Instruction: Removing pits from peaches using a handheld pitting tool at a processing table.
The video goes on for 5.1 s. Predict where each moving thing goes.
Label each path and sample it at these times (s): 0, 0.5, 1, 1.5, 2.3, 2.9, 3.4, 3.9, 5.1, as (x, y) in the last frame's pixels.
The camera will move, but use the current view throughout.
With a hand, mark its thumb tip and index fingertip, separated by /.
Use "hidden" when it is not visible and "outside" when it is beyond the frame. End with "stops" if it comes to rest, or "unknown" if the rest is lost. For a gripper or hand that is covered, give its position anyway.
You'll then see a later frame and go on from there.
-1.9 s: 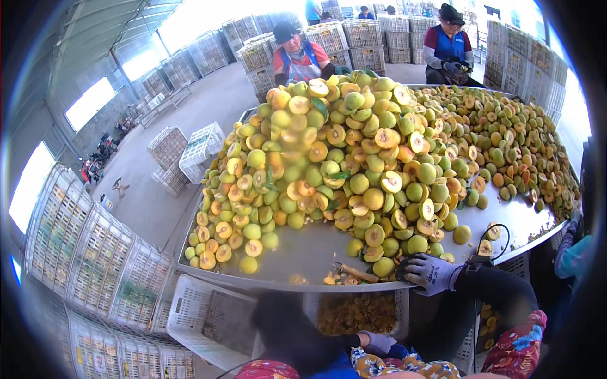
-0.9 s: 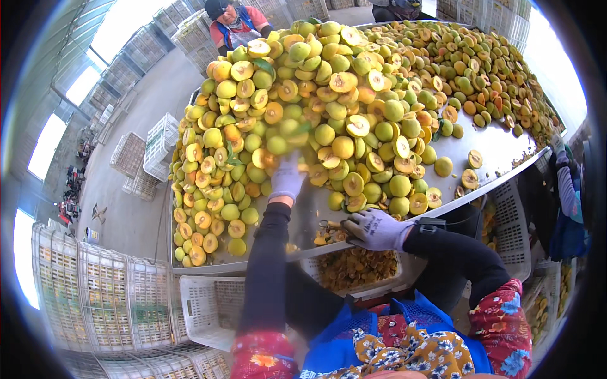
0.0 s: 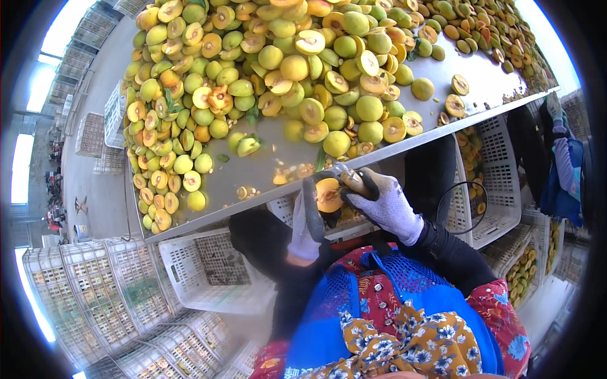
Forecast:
wooden-handled pitting tool: (351, 178) (364, 205) (358, 219) (356, 224) (362, 211) (362, 209) (358, 192) (355, 221) (365, 231)
orange-yellow peach half: (327, 194) (335, 202) (343, 212) (342, 214) (276, 228) (229, 268) stops
green peach half with leaf: (248, 146) (248, 146) (248, 146) (248, 146) (248, 146) (265, 161) (346, 211) (344, 211) (362, 217)
left hand: (305, 181)/(329, 175) (315, 187)/(338, 185) (336, 201)/(346, 198) (331, 202)/(344, 202) (280, 225)/(266, 216) (269, 173)/(262, 158) (331, 199)/(335, 185) (317, 201)/(329, 190) (336, 198)/(346, 203)
right hand: (348, 199)/(358, 185) (369, 219)/(376, 201) (362, 236)/(371, 225) (359, 242)/(369, 230) (371, 217)/(366, 233) (365, 223)/(370, 216) (353, 208)/(361, 195) (360, 234)/(368, 225) (359, 231)/(358, 249)

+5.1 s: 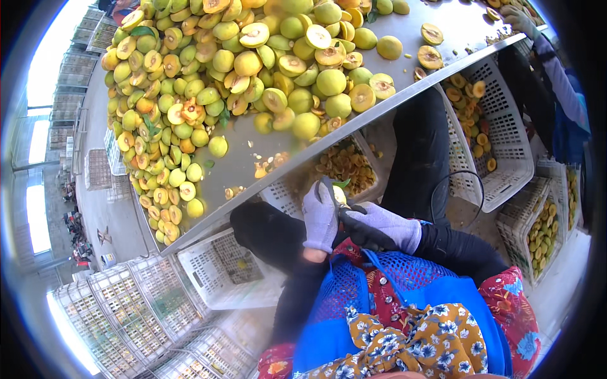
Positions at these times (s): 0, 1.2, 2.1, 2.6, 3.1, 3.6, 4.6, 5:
wooden-handled pitting tool: (353, 209) (348, 210) (346, 193) (342, 177) (360, 184) (351, 184) (347, 212) (347, 217)
green peach half with leaf: (339, 196) (338, 194) (253, 230) (222, 256) stops
yellow peach half: (283, 119) (283, 119) (283, 119) (283, 119) (287, 114) (300, 176) (334, 205) (338, 212)
left hand: (318, 180)/(331, 183) (322, 180)/(341, 181) (264, 227)/(240, 219) (259, 209)/(242, 187) (301, 115)/(277, 112) (284, 157)/(305, 153) (338, 196)/(331, 186) (321, 199)/(333, 195)
right hand: (343, 211)/(346, 230) (348, 198)/(353, 215) (350, 207)/(336, 172) (347, 192)/(341, 162) (381, 195)/(361, 173) (355, 202)/(357, 180) (346, 225)/(357, 209) (345, 232)/(354, 216)

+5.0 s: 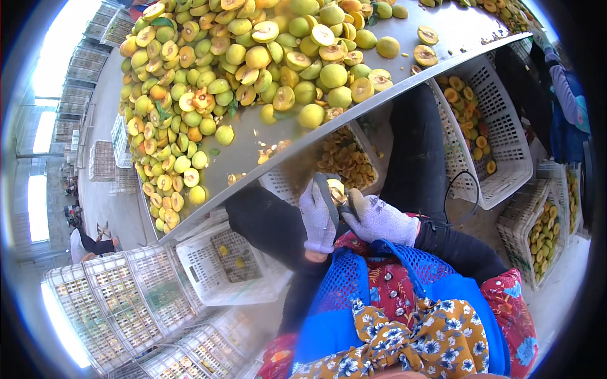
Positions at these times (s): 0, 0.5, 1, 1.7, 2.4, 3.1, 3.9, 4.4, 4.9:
wooden-handled pitting tool: (345, 202) (338, 197) (331, 197) (341, 204) (327, 201) (336, 172) (334, 165) (329, 184) (349, 199)
yellow peach half: (336, 190) (320, 186) (319, 184) (332, 187) (304, 188) (269, 205) (226, 225) stops
yellow-green peach half: (311, 117) (311, 117) (311, 117) (311, 117) (311, 117) (311, 117) (300, 152) (317, 176) (326, 175)
left hand: (321, 181)/(332, 180) (302, 178)/(318, 167) (301, 182)/(317, 170) (315, 172)/(333, 177) (292, 180)/(303, 175) (315, 188)/(312, 183) (285, 149)/(299, 136) (301, 162)/(317, 160) (316, 167)/(326, 165)
right hand: (343, 217)/(352, 202) (339, 212)/(352, 201) (329, 207)/(338, 199) (334, 204)/(337, 214) (331, 198)/(329, 214) (334, 176)/(337, 189) (335, 178)/(343, 169) (329, 197)/(340, 187) (331, 186)/(334, 206)

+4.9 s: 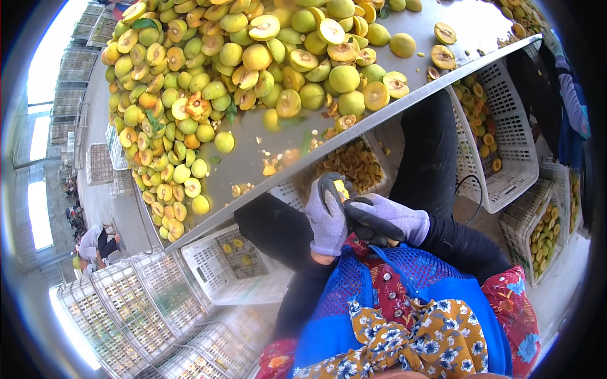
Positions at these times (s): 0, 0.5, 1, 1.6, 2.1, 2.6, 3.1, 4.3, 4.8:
wooden-handled pitting tool: (365, 221) (367, 226) (365, 209) (372, 210) (354, 195) (344, 208) (346, 211) (349, 188) (337, 193)
yellow-green peach half: (271, 119) (271, 119) (271, 119) (298, 171) (319, 185) (330, 202) (335, 203) hidden hidden
small yellow-green peach half: (224, 142) (224, 142) (224, 142) (224, 142) (224, 142) (224, 142) (224, 142) (223, 142) (314, 186)
left hand: (329, 183)/(339, 179) (320, 182)/(331, 174) (249, 160)/(232, 150) (269, 161)/(294, 154) (289, 181)/(314, 169) (305, 187)/(333, 187) (313, 185)/(337, 191) (231, 140)/(211, 135) (286, 175)/(313, 160)
right hand: (347, 208)/(349, 226) (354, 205)/(355, 230) (352, 191)/(340, 201) (361, 184)/(359, 207) (350, 204)/(353, 206) (345, 221)/(356, 207) (350, 225)/(357, 212) (353, 199)/(350, 187) (340, 210)/(349, 194)

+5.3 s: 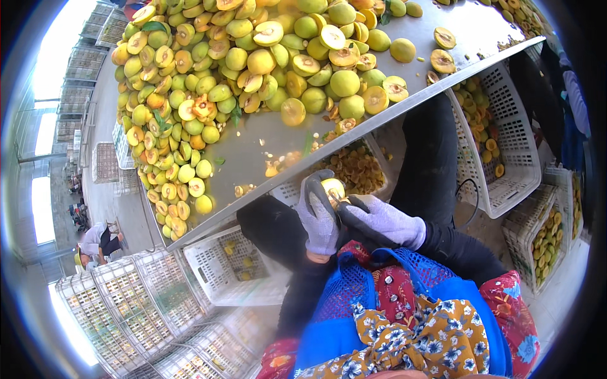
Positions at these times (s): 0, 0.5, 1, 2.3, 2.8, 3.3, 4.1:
wooden-handled pitting tool: (346, 204) (370, 223) (353, 197) (366, 229) (359, 235) (367, 219) (341, 198)
small yellow-green peach half: (333, 190) (343, 191) (328, 188) (341, 194) (294, 206) hidden hidden
yellow peach half: (292, 112) (292, 112) (292, 112) (292, 112) (292, 112) (293, 112) (320, 192)
left hand: (313, 183)/(328, 177) (326, 184)/(337, 180) (316, 187)/(321, 174) (325, 185)/(337, 178) (286, 199)/(292, 193) (298, 121)/(279, 110) (307, 182)/(318, 172)
right hand: (342, 210)/(348, 220) (351, 206)/(356, 229) (352, 211)/(360, 202) (349, 201)/(346, 221) (350, 213)/(350, 238) (360, 224)/(353, 217) (343, 216)/(353, 202)

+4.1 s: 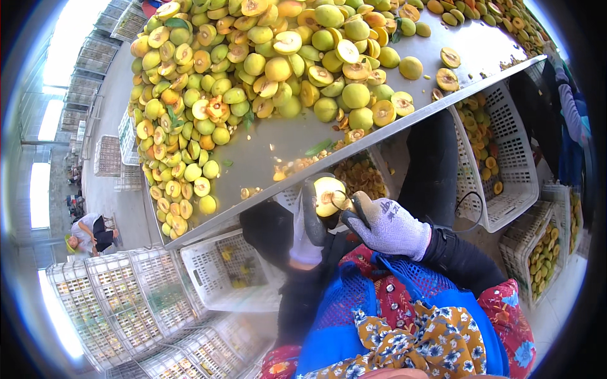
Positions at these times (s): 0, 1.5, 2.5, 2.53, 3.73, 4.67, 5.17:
wooden-handled pitting tool: (348, 204) (366, 221) (348, 212) (348, 212) (354, 231) (377, 226) (373, 223)
green peach half: (282, 94) (282, 94) (308, 198) (310, 201) (341, 221) (330, 225) hidden
left hand: (316, 186)/(326, 178) (237, 169)/(231, 167) (324, 199)/(307, 186) (329, 204)/(309, 189) (333, 214)/(334, 209) (325, 224)/(319, 216) (302, 134)/(283, 124)
right hand: (349, 220)/(359, 208) (355, 212)/(348, 208) (349, 219)/(349, 226) (348, 221)/(350, 223) (350, 241)/(353, 236) (366, 208)/(361, 235) (361, 207)/(363, 225)

